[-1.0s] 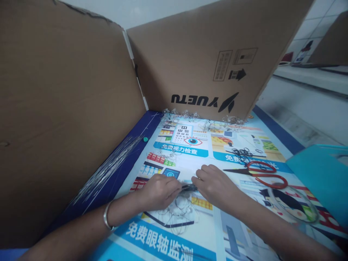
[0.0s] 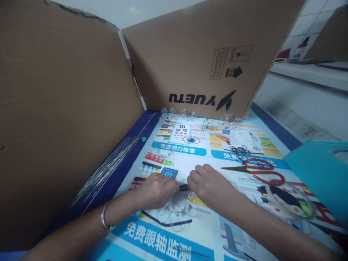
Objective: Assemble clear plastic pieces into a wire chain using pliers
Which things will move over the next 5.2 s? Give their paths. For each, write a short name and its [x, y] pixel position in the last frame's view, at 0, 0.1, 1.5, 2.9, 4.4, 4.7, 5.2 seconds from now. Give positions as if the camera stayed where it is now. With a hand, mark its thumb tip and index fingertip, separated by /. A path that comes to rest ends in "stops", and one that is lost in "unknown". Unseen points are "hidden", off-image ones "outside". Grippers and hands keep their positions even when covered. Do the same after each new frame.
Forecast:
left hand: [173, 189]/[173, 192] [173, 189]/[173, 192] [172, 189]/[174, 191] [169, 199]/[176, 199] [170, 198]/[173, 200] [170, 196]/[172, 198] [167, 188]/[170, 191]
right hand: [194, 181]/[195, 186] [194, 182]/[195, 186] [199, 184]/[197, 187] [196, 188]/[195, 190] [197, 189]/[196, 193] [196, 187]/[195, 190] [201, 187]/[198, 189]

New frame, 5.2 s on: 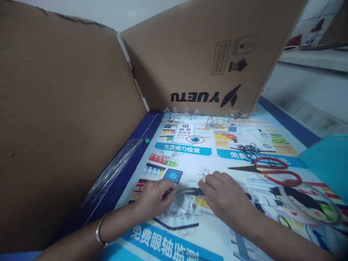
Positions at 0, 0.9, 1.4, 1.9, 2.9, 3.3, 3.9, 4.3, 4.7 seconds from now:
yellow-handled needle-nose pliers: [197, 191] [192, 196] [192, 196] [191, 196] [191, 196] [191, 196] [195, 194] [210, 199] [206, 197]
right hand: [207, 189]/[204, 191] [202, 195]/[198, 196] [203, 194]/[198, 195] [201, 194]/[198, 193] [203, 194]/[199, 197] [204, 195]/[199, 196] [206, 191]/[202, 193] [224, 199]/[218, 201] [216, 196]/[214, 200]

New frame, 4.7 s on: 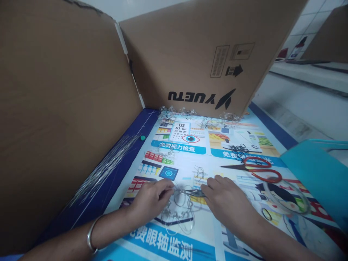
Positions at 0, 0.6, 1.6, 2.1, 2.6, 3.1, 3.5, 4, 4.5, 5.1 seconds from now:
yellow-handled needle-nose pliers: [201, 194] [199, 195] [203, 192] [192, 198] [192, 188] [200, 185] stops
wire chain with clear plastic pieces: [178, 207] [178, 207] [172, 206] [173, 203] [174, 203] [176, 208] [174, 208] [173, 208] [173, 210] [175, 212]
left hand: [170, 191]/[173, 189] [171, 190]/[175, 193] [166, 187]/[170, 189] [167, 182]/[172, 186] [169, 182]/[175, 186] [170, 186]/[173, 192] [168, 185]/[172, 190] [164, 189]/[169, 194] [170, 196]/[173, 202] [170, 202]/[175, 208]
right hand: [209, 192]/[207, 196] [209, 192]/[207, 197] [204, 195]/[205, 191] [195, 202]/[194, 198] [195, 193]/[191, 186] [181, 194]/[176, 194] [186, 188]/[177, 194] [183, 196]/[179, 195] [181, 195]/[183, 203] [179, 195]/[184, 204]

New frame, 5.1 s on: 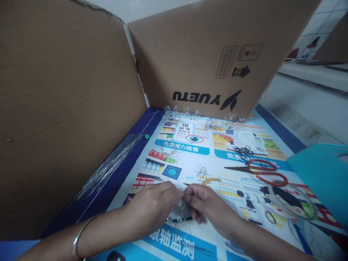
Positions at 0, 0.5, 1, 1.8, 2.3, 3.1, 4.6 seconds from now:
yellow-handled needle-nose pliers: [204, 184] [204, 184] [204, 184] [204, 184] [203, 189] [207, 190] [201, 202]
left hand: [174, 199]/[179, 205] [173, 193]/[179, 200] [177, 199]/[183, 207] [176, 201]/[182, 208] [172, 193]/[176, 199] [171, 191]/[174, 197] [171, 194]/[176, 198]
right hand: [183, 193]/[187, 202] [183, 194]/[188, 202] [184, 198]/[188, 203] [183, 202]/[187, 205] [206, 198]/[202, 184] [213, 195]/[210, 194] [200, 206]/[197, 201]

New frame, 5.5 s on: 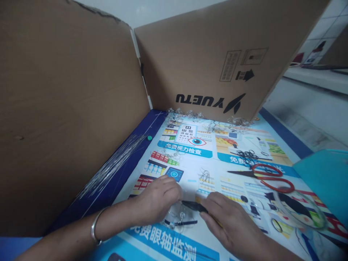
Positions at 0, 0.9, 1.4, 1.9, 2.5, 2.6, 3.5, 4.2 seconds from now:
yellow-handled needle-nose pliers: [201, 207] [209, 205] [206, 207] [202, 206] [203, 205] [203, 205] [203, 206] [205, 203]
right hand: [204, 214]/[202, 213] [208, 211]/[203, 201] [206, 213]/[202, 203] [205, 211]/[202, 201] [205, 211]/[200, 203] [205, 212]/[200, 205] [206, 212]/[198, 204] [208, 207]/[203, 203]

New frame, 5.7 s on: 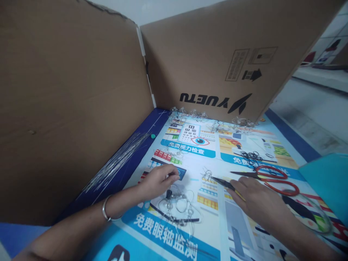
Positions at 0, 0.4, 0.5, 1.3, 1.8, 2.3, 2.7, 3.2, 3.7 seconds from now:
yellow-handled needle-nose pliers: [229, 186] [228, 186] [227, 187] [232, 184] [233, 185] [237, 181] [221, 184] [212, 189] [218, 192]
small bent wire piece: hidden hidden hidden hidden [207, 171] [213, 173] [206, 185] [199, 191] [203, 195]
left hand: [176, 176]/[176, 180] [174, 178]/[175, 183] [173, 182]/[172, 186] [202, 169]/[206, 170] [205, 170]/[205, 172] [210, 171]/[212, 172] [215, 186]/[204, 187] [197, 192]/[195, 191] [199, 199]/[201, 193]
right hand: [230, 189]/[232, 186] [230, 189]/[230, 187] [229, 190]/[229, 186] [232, 187]/[230, 182] [232, 187]/[230, 182] [233, 184]/[231, 181] [210, 190]/[211, 188] [202, 196]/[203, 194] [208, 200]/[208, 196]

